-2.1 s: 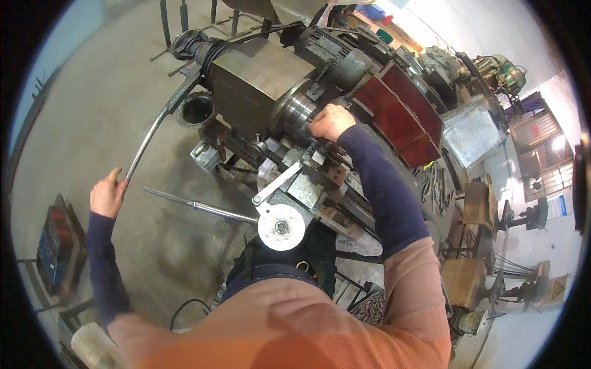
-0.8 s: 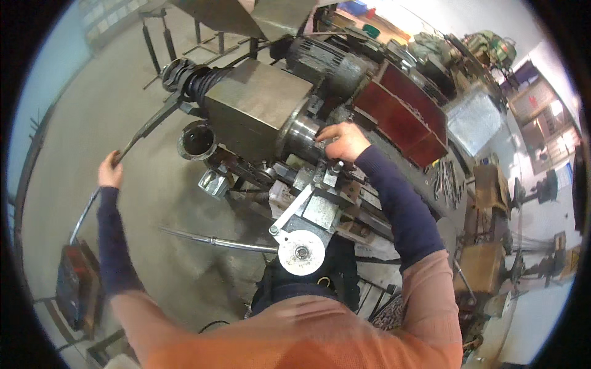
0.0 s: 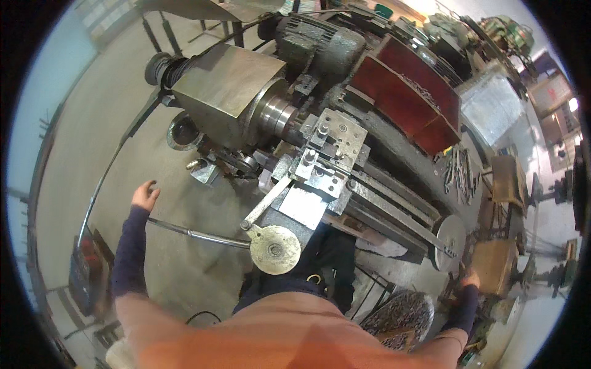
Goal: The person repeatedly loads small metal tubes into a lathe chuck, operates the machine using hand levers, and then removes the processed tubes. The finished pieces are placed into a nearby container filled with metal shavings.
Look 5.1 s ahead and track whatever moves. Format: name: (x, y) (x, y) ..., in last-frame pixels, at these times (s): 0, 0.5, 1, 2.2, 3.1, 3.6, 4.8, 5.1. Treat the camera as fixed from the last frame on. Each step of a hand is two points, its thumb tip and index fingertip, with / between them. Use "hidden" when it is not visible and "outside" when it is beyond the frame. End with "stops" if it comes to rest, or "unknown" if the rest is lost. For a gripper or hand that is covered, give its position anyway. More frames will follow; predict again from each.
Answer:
straight steel feed lever with shiny disc: (203, 235) (200, 244) (203, 236) (204, 234) (201, 236) (216, 213) (205, 210) (205, 210)
steel feed lever with large gray disc: (464, 268) (450, 285) (442, 293) (446, 288) (441, 291) (446, 287) (462, 293) (462, 293)
left hand: (161, 190)/(157, 181) (146, 226)/(148, 221) (149, 214)/(150, 206) (153, 206)/(151, 209) (156, 214)/(155, 213) (190, 164)/(193, 164) (198, 170)/(190, 167) (207, 168)/(199, 169)
right hand: (463, 277)/(470, 269) (444, 302)/(448, 302) (434, 309)/(436, 311) (441, 304)/(444, 306) (434, 307)/(438, 311) (444, 305)/(446, 308) (427, 297)/(437, 293) (425, 293)/(432, 285)

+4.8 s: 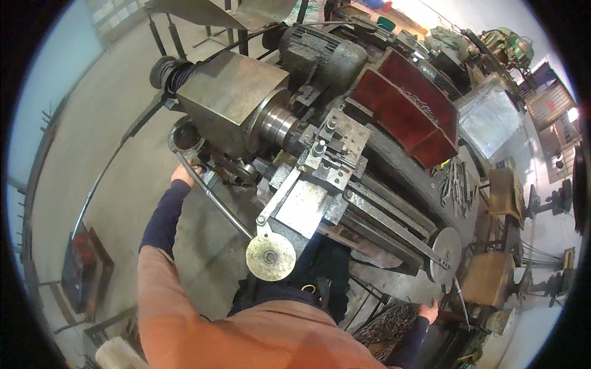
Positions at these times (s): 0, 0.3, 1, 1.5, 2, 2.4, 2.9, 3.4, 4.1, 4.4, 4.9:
long curved steel clamping lever: (117, 150) (117, 150) (122, 147) (138, 183) (118, 207) (118, 207) (127, 191) (115, 176) (114, 160) stops
small metal tube: hidden hidden hidden hidden (296, 203) (285, 202) (296, 137) (296, 139) hidden hidden hidden
left hand: (198, 169)/(191, 165) (207, 169)/(199, 170) (117, 155)/(114, 150) (137, 207)/(129, 208) (282, 192)/(302, 205) (281, 199)/(283, 208) (124, 213)/(117, 202) (108, 197)/(106, 194) (205, 182)/(200, 174) (186, 173)/(185, 169) (183, 163)/(180, 165)
right hand: (425, 304)/(435, 299) (424, 298)/(430, 291) (305, 147)/(299, 134) (302, 143)/(305, 136) (303, 242)/(291, 213) (294, 233)/(284, 215) (304, 145)/(301, 138) (305, 147)/(299, 138) (395, 223)/(398, 200) (447, 265)/(452, 255) (451, 300)/(456, 300)

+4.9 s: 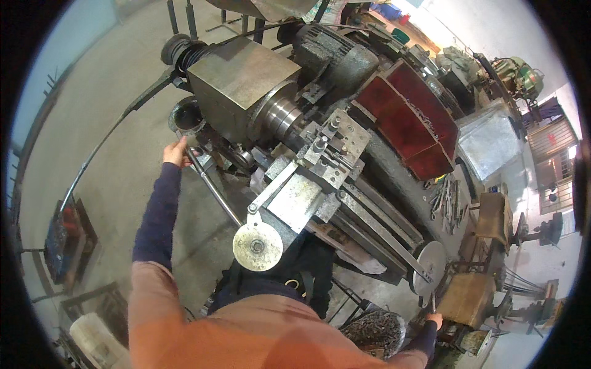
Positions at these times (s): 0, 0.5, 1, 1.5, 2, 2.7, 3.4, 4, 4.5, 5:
long curved steel clamping lever: (113, 131) (113, 131) (113, 131) (113, 131) (113, 131) (117, 135) (139, 144) stops
steel feed lever with large gray disc: (433, 303) (418, 317) (432, 304) (444, 311) stops
left hand: (182, 142)/(178, 144) (197, 146)/(193, 145) (198, 142)/(194, 141) (186, 155)/(178, 148) (203, 165)/(201, 160) (104, 153)/(100, 159) (213, 182)/(216, 176) (324, 240)/(325, 253) (320, 240)/(325, 255) (323, 234)/(326, 252)
right hand: (430, 313)/(435, 314) (407, 330)/(412, 334) (429, 318)/(433, 321) (418, 311)/(432, 308) (421, 299)/(426, 291) (293, 139)/(299, 129) (314, 228)/(309, 206) (332, 280)/(331, 257) (329, 282)/(326, 258) (328, 276)/(325, 249)

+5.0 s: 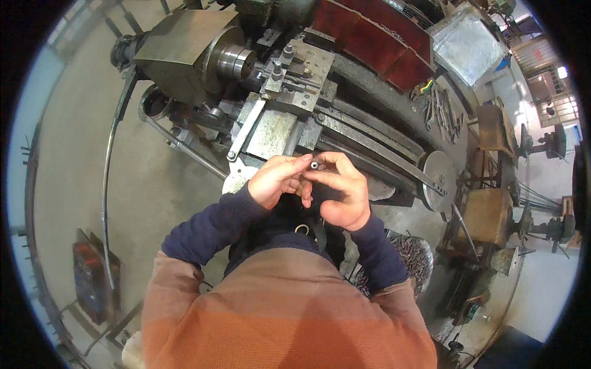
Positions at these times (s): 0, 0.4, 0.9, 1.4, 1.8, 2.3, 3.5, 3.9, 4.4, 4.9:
small metal tube: (315, 165) (309, 162) (365, 122) (432, 97) (428, 278) hidden hidden hidden hidden hidden
left hand: (307, 158)/(316, 178) (307, 163)/(310, 181) (214, 143)/(221, 146) (210, 134)/(208, 128) (197, 126)/(192, 121) (193, 123)/(190, 122) (325, 184)/(328, 195) (326, 181)/(325, 199) (328, 188)/(327, 195) (323, 184)/(320, 195)
right hand: (325, 204)/(312, 174) (319, 198)/(308, 173) (370, 156)/(362, 129) (424, 126)/(428, 104) (424, 281)/(429, 272) (393, 293)/(394, 290) (341, 229)/(339, 193) (339, 228)/(335, 192) (337, 230)/(332, 193) (338, 234)/(328, 188)

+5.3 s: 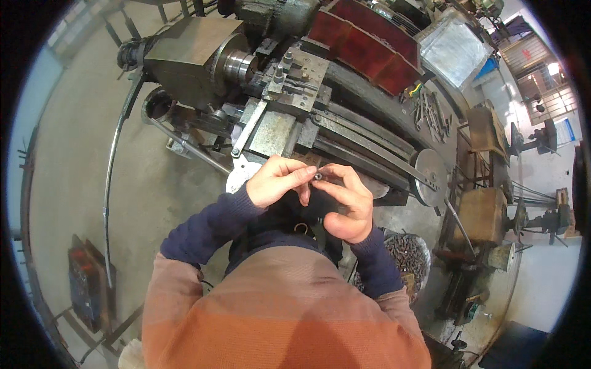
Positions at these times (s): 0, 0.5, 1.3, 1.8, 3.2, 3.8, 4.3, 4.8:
long curved steel clamping lever: (112, 155) (112, 155) (112, 155) (112, 155) (111, 149) (85, 151) (95, 138) (95, 138)
small metal tube: (318, 176) (303, 174) (301, 171) (297, 176) (261, 76) (261, 78) hidden hidden
left hand: (313, 171)/(314, 188) (288, 167)/(301, 184) (286, 169)/(302, 184) (290, 172)/(295, 184) (116, 197)/(109, 195) (79, 176)/(78, 170) (169, 148)/(164, 144) (158, 151)/(156, 147)
right hand: (324, 215)/(321, 181) (311, 214)/(305, 182) (313, 214)/(301, 180) (304, 208)/(299, 180) (272, 84)/(268, 77) (271, 88)/(265, 79) (338, 116)/(331, 90) (449, 213)/(455, 202)

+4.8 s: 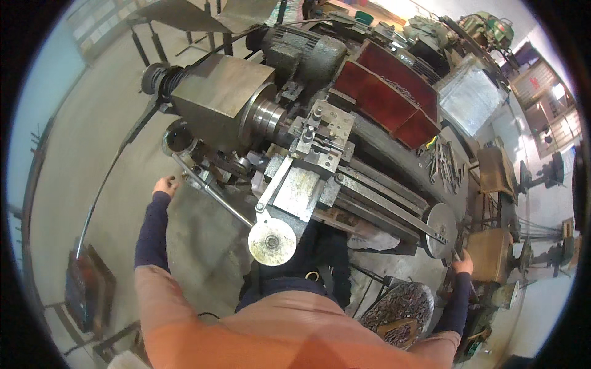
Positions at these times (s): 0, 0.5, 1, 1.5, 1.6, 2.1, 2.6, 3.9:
straight steel feed lever with shiny disc: (211, 193) (221, 199) (223, 201) (218, 197) (217, 197) (215, 192) stops
steel feed lever with large gray disc: (459, 260) (450, 271) (439, 279) (448, 273) (457, 270) (462, 284) stops
left hand: (176, 182)/(174, 177) (188, 156)/(187, 159) (190, 161)/(185, 160) (188, 156)/(189, 160) (188, 155)/(188, 158) (192, 176)/(183, 169) (202, 179)/(198, 177) (231, 172)/(241, 174)
right hand: (455, 260)/(462, 249) (446, 281)/(449, 281) (431, 294)/(436, 295) (444, 285)/(447, 287) (452, 275)/(455, 275) (430, 288)/(442, 280) (443, 239)/(445, 227) (297, 191)/(280, 168)

